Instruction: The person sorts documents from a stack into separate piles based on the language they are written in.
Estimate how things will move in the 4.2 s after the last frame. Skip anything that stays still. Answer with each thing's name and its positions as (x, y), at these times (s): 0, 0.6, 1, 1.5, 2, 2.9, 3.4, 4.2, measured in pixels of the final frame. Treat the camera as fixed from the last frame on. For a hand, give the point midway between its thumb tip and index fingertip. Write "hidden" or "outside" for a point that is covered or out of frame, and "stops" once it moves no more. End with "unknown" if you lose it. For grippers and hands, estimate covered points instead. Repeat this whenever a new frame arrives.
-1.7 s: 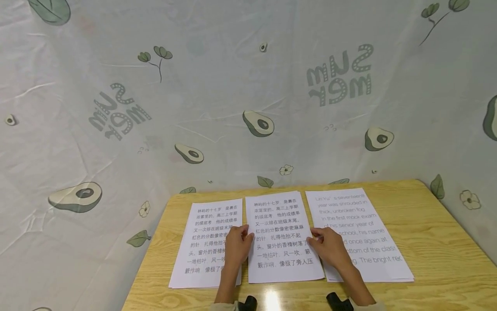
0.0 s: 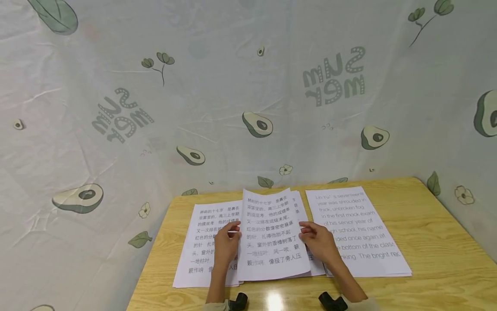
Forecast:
white sheet with Chinese text: (270, 233) (246, 236) (232, 239) (222, 240) (216, 241) (212, 239) stops
left hand: (245, 228) (221, 233) (209, 235) (197, 236) (192, 237) (190, 235) (216, 229) (248, 226)
right hand: (304, 229) (281, 236) (266, 239) (255, 239) (249, 240) (248, 241) (270, 235) (313, 228)

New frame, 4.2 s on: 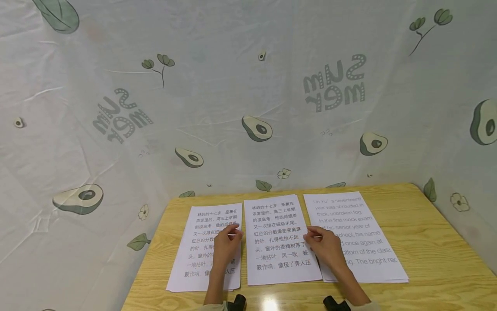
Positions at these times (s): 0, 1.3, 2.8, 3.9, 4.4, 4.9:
white sheet with Chinese text: (278, 238) (278, 237) (277, 234) (249, 247) (236, 248) (225, 251)
left hand: (246, 229) (254, 232) (248, 228) (220, 239) (209, 241) (199, 244)
right hand: (311, 232) (312, 237) (310, 231) (281, 240) (269, 244) (258, 246)

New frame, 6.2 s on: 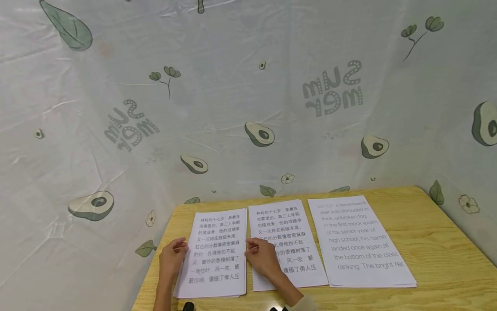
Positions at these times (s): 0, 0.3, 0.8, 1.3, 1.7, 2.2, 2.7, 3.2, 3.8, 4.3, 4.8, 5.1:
white sheet with Chinese text: (284, 243) (284, 243) (284, 243) (284, 243) (284, 243) (284, 243) (282, 228) (281, 229) (284, 231) (285, 232) (283, 230) (272, 231)
left hand: (190, 243) (196, 240) (227, 235) (248, 232) (257, 232) (257, 235) (259, 237) (261, 235) (261, 234) (260, 233) (257, 230) (246, 230)
right hand: (251, 247) (261, 245) (289, 239) (315, 236) (321, 237) (320, 240) (318, 241) (317, 241) (319, 238) (321, 238) (318, 235) (309, 234)

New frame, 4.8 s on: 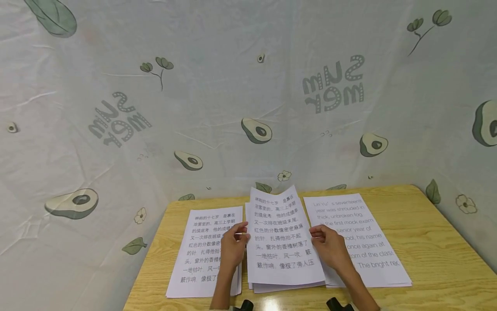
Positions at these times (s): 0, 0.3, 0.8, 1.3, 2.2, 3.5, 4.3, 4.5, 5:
white sheet with Chinese text: (280, 235) (269, 235) (246, 239) (229, 243) (210, 248) stops
left hand: (253, 229) (242, 229) (221, 232) (204, 238) (186, 243) (233, 233) (255, 233) stops
right hand: (315, 235) (305, 234) (282, 239) (263, 242) (243, 247) (287, 239) (318, 234) (317, 238) (314, 239)

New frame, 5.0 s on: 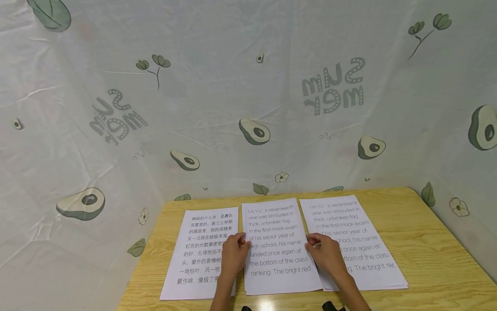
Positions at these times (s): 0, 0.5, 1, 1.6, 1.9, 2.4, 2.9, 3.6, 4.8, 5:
white sheet with English text: (277, 244) (279, 244) (280, 242) (296, 241) (307, 240) (322, 241) (337, 241) (354, 243) stops
left hand: (252, 238) (252, 238) (253, 235) (266, 234) (274, 233) (289, 233) (304, 232) (321, 232) (296, 228) (286, 229)
right hand: (311, 241) (311, 240) (314, 238) (328, 235) (339, 234) (356, 233) (373, 232) (391, 232) (361, 232) (346, 233)

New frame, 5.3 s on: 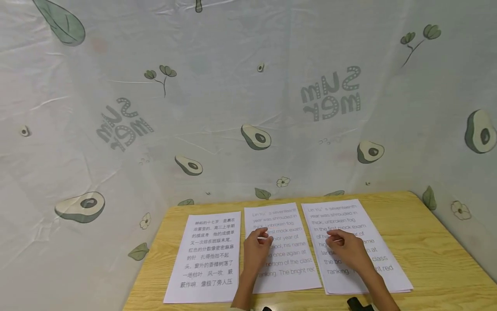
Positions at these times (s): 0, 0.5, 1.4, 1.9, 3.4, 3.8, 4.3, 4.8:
white sheet with English text: (279, 246) (279, 246) (279, 246) (279, 245) (293, 242) (308, 243) (325, 242) (343, 241)
left hand: (275, 233) (258, 236) (251, 239) (254, 241) (265, 238) (279, 237) (296, 237) (311, 236)
right hand: (331, 237) (315, 236) (312, 241) (310, 241) (327, 235) (342, 236) (361, 235) (379, 235)

